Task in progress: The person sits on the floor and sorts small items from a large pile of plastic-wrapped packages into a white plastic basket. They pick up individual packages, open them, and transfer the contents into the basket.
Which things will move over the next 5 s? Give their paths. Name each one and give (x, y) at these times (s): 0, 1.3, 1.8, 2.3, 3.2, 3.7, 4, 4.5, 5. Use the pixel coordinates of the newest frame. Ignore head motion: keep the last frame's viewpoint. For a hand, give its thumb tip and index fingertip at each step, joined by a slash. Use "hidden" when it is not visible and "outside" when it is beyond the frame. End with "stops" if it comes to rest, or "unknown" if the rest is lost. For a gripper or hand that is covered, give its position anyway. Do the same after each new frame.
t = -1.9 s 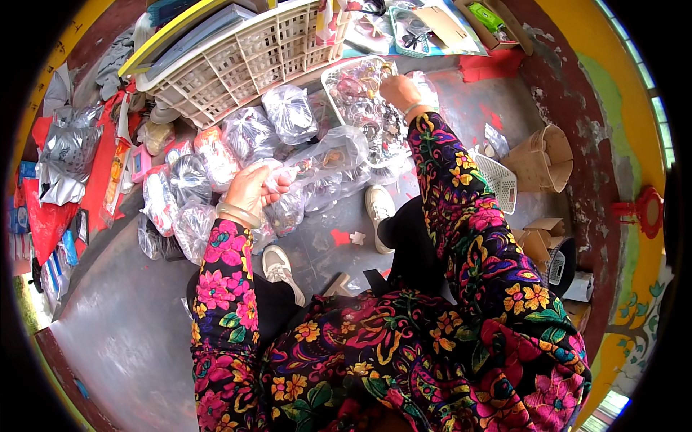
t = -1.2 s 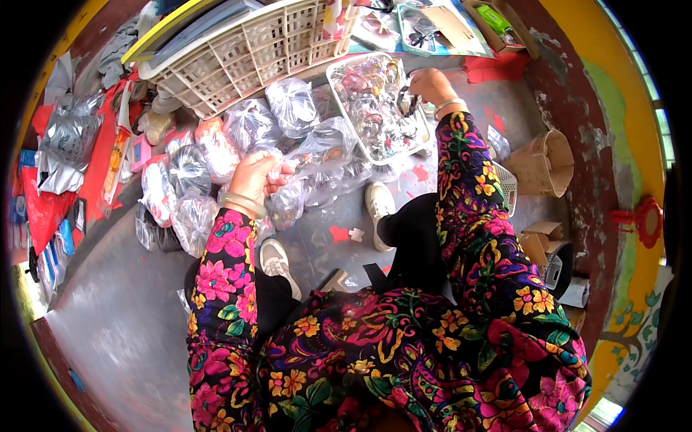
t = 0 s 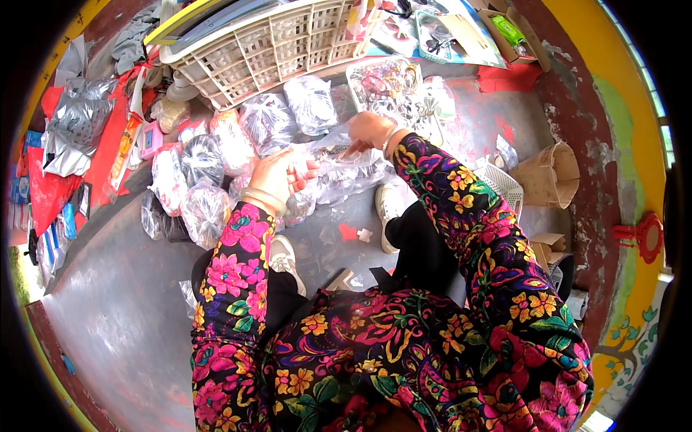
clear plastic bag: (330, 154) (327, 146) (318, 155) (322, 160) (337, 148) (336, 152) (326, 154) (311, 163) (313, 157)
thin brown hair tie: hidden (363, 70) (332, 163) hidden hidden hidden hidden hidden hidden
light beaded hair tie: hidden hidden hidden hidden hidden (382, 87) (366, 104) hidden hidden
left hand: (293, 149)/(308, 154) (288, 154)/(299, 155) (281, 156)/(291, 160) (294, 162)/(299, 164) (293, 152)/(304, 155) (291, 150)/(303, 154) (284, 149)/(295, 149) (286, 150)/(296, 150) (272, 155)/(284, 154)
right hand: (350, 137)/(347, 135) (374, 70)/(371, 70) (343, 155)/(340, 152) (346, 136)/(343, 127) (378, 93)/(381, 76) (396, 85)/(400, 86) (372, 95)/(368, 94) (315, 154)/(317, 154) (330, 125)/(324, 127)

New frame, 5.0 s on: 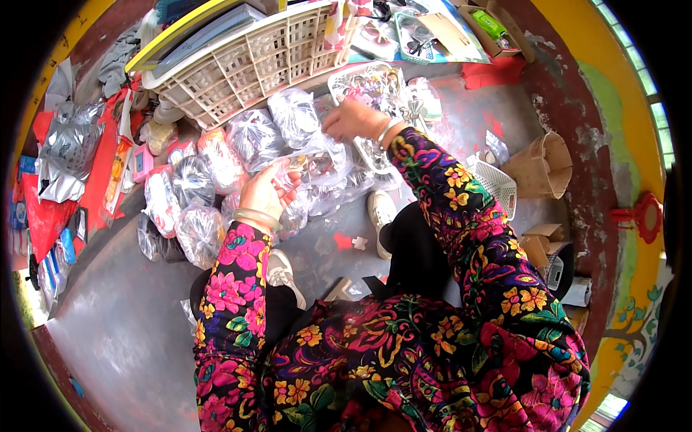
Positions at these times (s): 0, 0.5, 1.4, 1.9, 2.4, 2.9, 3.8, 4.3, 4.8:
clear plastic bag: (317, 164) (334, 157) (326, 162) (322, 161) (306, 164) (307, 164) (330, 162) (318, 163) (303, 162)
hair tie with gold ornament: hidden hidden (404, 85) (382, 93) (339, 131) (305, 165) hidden hidden hidden
thin grey hair tie: hidden hidden hidden hidden hidden hidden (430, 105) (424, 97) (313, 169)
left hand: (276, 162)/(287, 161) (291, 156)/(302, 157) (285, 160)/(297, 161) (279, 158)/(291, 161) (285, 162)/(294, 160) (281, 163)/(290, 163) (288, 165)/(296, 165) (274, 159)/(285, 159) (277, 161)/(287, 161)
right hand: (332, 131)/(327, 133) (423, 91)/(423, 89) (418, 90)/(417, 90) (404, 92)/(399, 93) (318, 164)/(318, 163) (316, 167)/(312, 163) (429, 109)/(435, 97) (428, 84)/(427, 83) (326, 173)/(326, 176)

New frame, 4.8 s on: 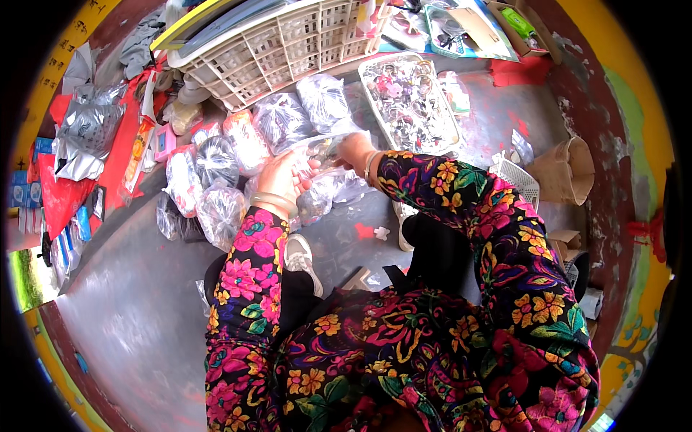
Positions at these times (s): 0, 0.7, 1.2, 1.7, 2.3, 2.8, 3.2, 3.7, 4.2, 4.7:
clear plastic bag: (322, 150) (333, 141) (349, 143) (348, 142) (344, 145) (339, 149) (331, 146) (345, 146) (348, 149) (354, 142)
small decorated hair tie: hidden hidden hidden hidden (421, 99) (366, 128) (340, 154) hidden hidden hidden
right hand: (345, 163)/(345, 166) (351, 154)/(357, 151) (447, 116)/(449, 115) (428, 113)/(430, 108) (428, 102)/(428, 101) (373, 110)/(371, 111) (343, 136)/(337, 140) (372, 158)/(370, 138) (406, 104)/(403, 104) (437, 129)/(444, 125)

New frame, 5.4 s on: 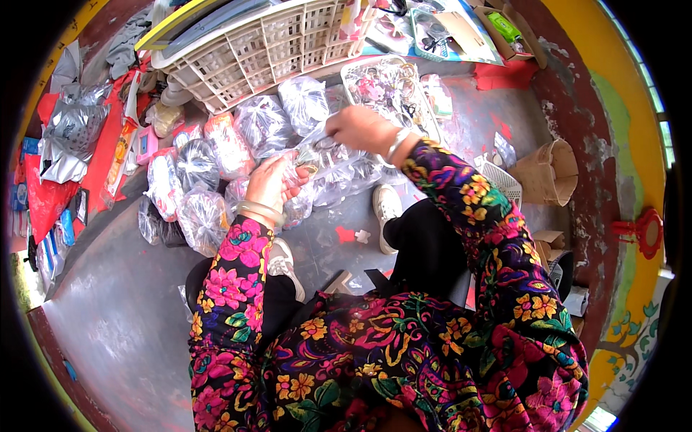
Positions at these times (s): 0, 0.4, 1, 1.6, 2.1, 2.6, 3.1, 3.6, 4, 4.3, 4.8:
clear plastic bag: (321, 151) (326, 151) (336, 146) (336, 145) (334, 145) (334, 146) (336, 145) (314, 145) (321, 154) (336, 145) (332, 147)
hair tie with black ornament: hidden hidden hidden (391, 129) (409, 112) (423, 118) (428, 122) (325, 151) hidden hidden hidden
right hand: (338, 135)/(331, 133) (344, 133)/(340, 132) (404, 124)/(405, 123) (399, 123)/(400, 118) (419, 109)/(417, 106) (424, 109)/(425, 111) (425, 112)/(422, 112) (325, 155)/(330, 152) (328, 143)/(324, 141) (414, 111)/(413, 110) (388, 136)/(398, 130)

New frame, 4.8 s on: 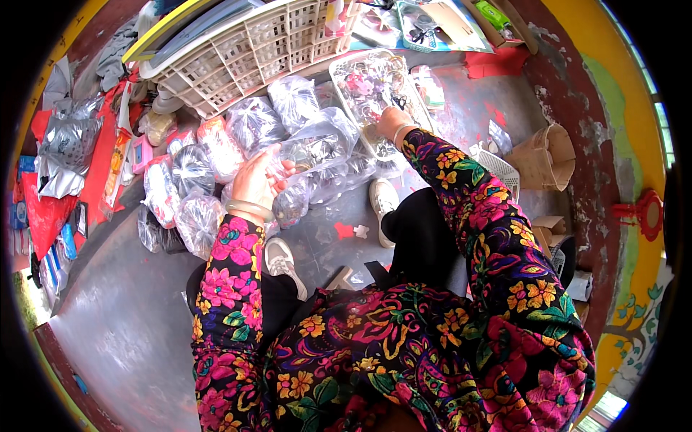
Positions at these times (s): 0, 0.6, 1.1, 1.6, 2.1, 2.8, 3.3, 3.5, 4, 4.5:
clear plastic bag: (320, 144) (320, 143) (315, 147) (299, 146) (303, 143) (320, 143) (323, 143) (325, 143) (309, 150) (309, 148)
thin dark hair tie: hidden (366, 123) (350, 104) (297, 159) (293, 158) hidden hidden hidden hidden hidden
black looped hair tie: hidden hidden hidden hidden hidden hidden (409, 114) (414, 112) (312, 151) (315, 156)
right hand: (378, 129)/(388, 123) (375, 131)/(364, 121) (360, 103)/(361, 104) (297, 150)/(300, 148) (302, 163)/(300, 161) (416, 119)/(408, 112) (416, 119)/(415, 119) (420, 104)/(418, 106) (320, 138)/(318, 139) (325, 153)/(318, 152)

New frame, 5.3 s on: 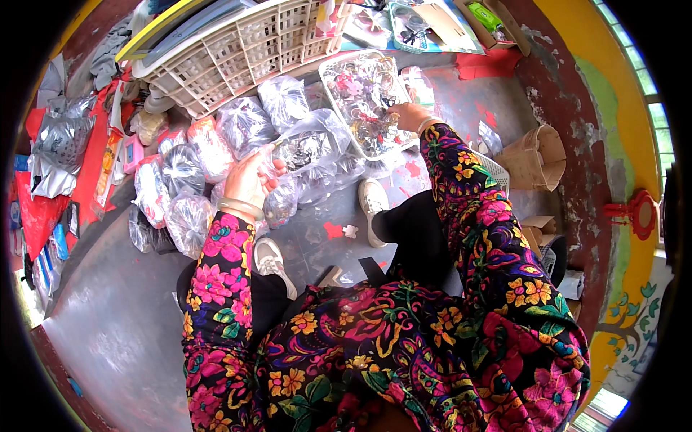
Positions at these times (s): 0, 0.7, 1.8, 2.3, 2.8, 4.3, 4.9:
thin pale hair tie: (388, 118) (391, 100) (319, 142) hidden hidden hidden hidden
right hand: (402, 119)/(392, 114) (392, 101)/(388, 97) (322, 144)/(321, 142) (374, 112)/(376, 108) (368, 111)/(376, 107) (396, 107)/(393, 107) (401, 137)/(397, 132)

